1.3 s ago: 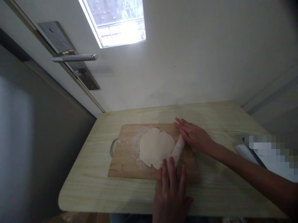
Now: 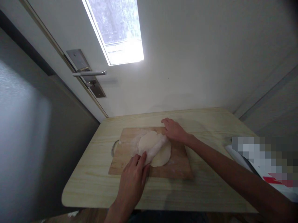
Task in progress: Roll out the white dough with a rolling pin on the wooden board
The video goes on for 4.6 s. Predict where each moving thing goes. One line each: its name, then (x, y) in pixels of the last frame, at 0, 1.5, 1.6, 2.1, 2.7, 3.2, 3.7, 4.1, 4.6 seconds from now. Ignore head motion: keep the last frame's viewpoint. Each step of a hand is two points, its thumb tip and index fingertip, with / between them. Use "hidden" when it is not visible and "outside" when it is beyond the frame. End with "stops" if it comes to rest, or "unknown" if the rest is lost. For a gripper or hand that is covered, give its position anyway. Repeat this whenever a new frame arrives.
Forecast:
floured wooden rolling pin: (155, 150) (167, 160) (167, 160) (172, 163) (157, 148) (158, 146) (156, 150) (153, 152) (147, 160)
left hand: (146, 165)/(147, 154) (163, 190)/(165, 169) (164, 191)/(166, 170) (154, 187)/(164, 170) (139, 142)/(144, 131) (145, 126)/(144, 122) (145, 129)/(143, 128) (142, 134)/(141, 129) (135, 143)/(136, 134)
right hand: (165, 128)/(161, 123) (174, 140)/(167, 130) (175, 141)/(169, 130) (184, 152)/(177, 141) (171, 157)/(169, 151) (172, 150)/(167, 146) (171, 155)/(165, 149) (169, 162)/(162, 154) (169, 179)/(154, 169)

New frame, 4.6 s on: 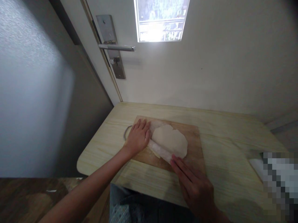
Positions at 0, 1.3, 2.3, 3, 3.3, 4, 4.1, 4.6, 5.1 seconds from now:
floured wooden rolling pin: (161, 152) (170, 143) (174, 136) (172, 140) (174, 136) (175, 132) (175, 131) (174, 130) (175, 128)
left hand: (149, 132)/(151, 123) (159, 128)/(159, 119) (165, 120)/(162, 117) (163, 128)/(163, 118) (166, 120)/(164, 115) (167, 114)/(165, 114) (167, 113)/(166, 113) (167, 111)/(165, 113) (168, 109)/(166, 110)
right hand: (184, 176)/(169, 162) (178, 152)/(181, 139) (184, 135)/(185, 130) (180, 144)/(181, 133) (176, 142)/(180, 129) (177, 137)/(180, 126) (177, 136)/(180, 126) (177, 134)/(179, 126) (180, 128)/(179, 126)

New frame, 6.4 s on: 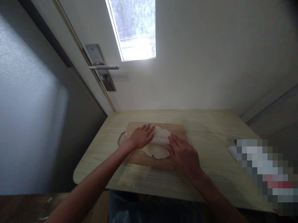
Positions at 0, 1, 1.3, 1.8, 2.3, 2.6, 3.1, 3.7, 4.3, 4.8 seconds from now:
floured wooden rolling pin: (160, 141) (161, 138) (160, 140) (155, 146) (154, 146) (156, 139) (158, 137) (154, 146) (158, 135) (157, 133)
left hand: (154, 135)/(154, 127) (154, 125)/(150, 118) (154, 121)/(149, 116) (147, 133)/(146, 125) (145, 135)/(144, 126) (147, 124)/(146, 122) (147, 121)/(147, 122) (146, 138)/(146, 132) (153, 121)/(151, 123) (151, 121)/(149, 122)
right hand: (169, 146)/(169, 138) (170, 136)/(167, 130) (170, 139)/(169, 131) (165, 151)/(164, 139) (165, 151)/(162, 140) (165, 136)/(164, 129) (164, 132)/(166, 129) (163, 149)/(161, 139) (162, 130)/(162, 126) (162, 127)/(164, 125)

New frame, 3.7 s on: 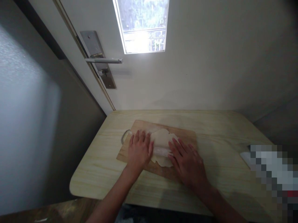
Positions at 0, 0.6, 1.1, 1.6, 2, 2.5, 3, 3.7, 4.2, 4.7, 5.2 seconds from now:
floured wooden rolling pin: (161, 152) (164, 139) (163, 136) (162, 147) (162, 151) (161, 139) (162, 134) (161, 150) (160, 143) (160, 133) (160, 131)
left hand: (152, 143)/(151, 136) (159, 124)/(155, 125) (156, 123)/(153, 124) (154, 139)/(153, 132) (153, 145)/(153, 136) (157, 126)/(154, 121) (153, 117)/(152, 119) (153, 146)/(151, 136) (152, 133)/(151, 127) (152, 118)/(151, 119) (150, 118)/(149, 120)
right hand: (171, 155)/(169, 144) (169, 133)/(168, 128) (169, 130)/(169, 127) (169, 150)/(167, 139) (166, 159)/(165, 143) (165, 136)/(166, 128) (166, 125)/(168, 127) (166, 159)/(164, 144) (164, 144)/(164, 133) (163, 122)/(165, 121) (164, 119)/(167, 122)

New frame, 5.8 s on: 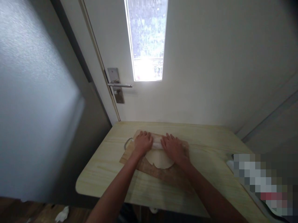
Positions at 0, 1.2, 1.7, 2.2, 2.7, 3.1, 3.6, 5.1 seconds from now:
floured wooden rolling pin: (157, 146) (157, 145) (156, 142) (156, 139) (156, 140) (155, 145) (155, 152) (162, 150)
left hand: (151, 137)/(150, 135) (156, 142)/(152, 138) (154, 131)/(152, 133) (153, 128)/(152, 131) (151, 129)/(150, 131) (153, 137)/(151, 134) (153, 156)/(152, 147) (152, 140)/(148, 144)
right hand: (163, 140)/(163, 137) (159, 143)/(157, 136) (156, 132)/(156, 128) (156, 128)/(157, 129) (156, 130)/(157, 132) (156, 138)/(156, 138) (163, 157)/(158, 151) (171, 154)/(178, 157)

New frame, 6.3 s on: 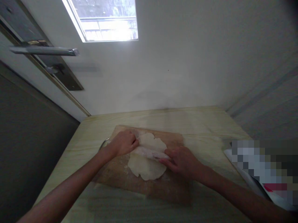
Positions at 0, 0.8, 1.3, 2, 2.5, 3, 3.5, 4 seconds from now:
floured wooden rolling pin: (149, 154) (150, 155) (150, 155) (147, 164) (143, 169) (145, 161) (148, 156) (146, 158)
left hand: (138, 140)/(131, 145) (137, 142)/(131, 147) (137, 143)/(131, 148) (132, 159)/(135, 150) (129, 170)/(131, 151) (134, 144)/(134, 133) (136, 131)/(132, 124) (140, 125)/(138, 118)
right hand: (161, 160)/(168, 161) (161, 161)/(168, 164) (161, 164)/(168, 163) (160, 177)/(161, 168) (162, 183)/(157, 169) (160, 173)/(156, 157) (157, 172)/(156, 151) (152, 182)/(151, 156)

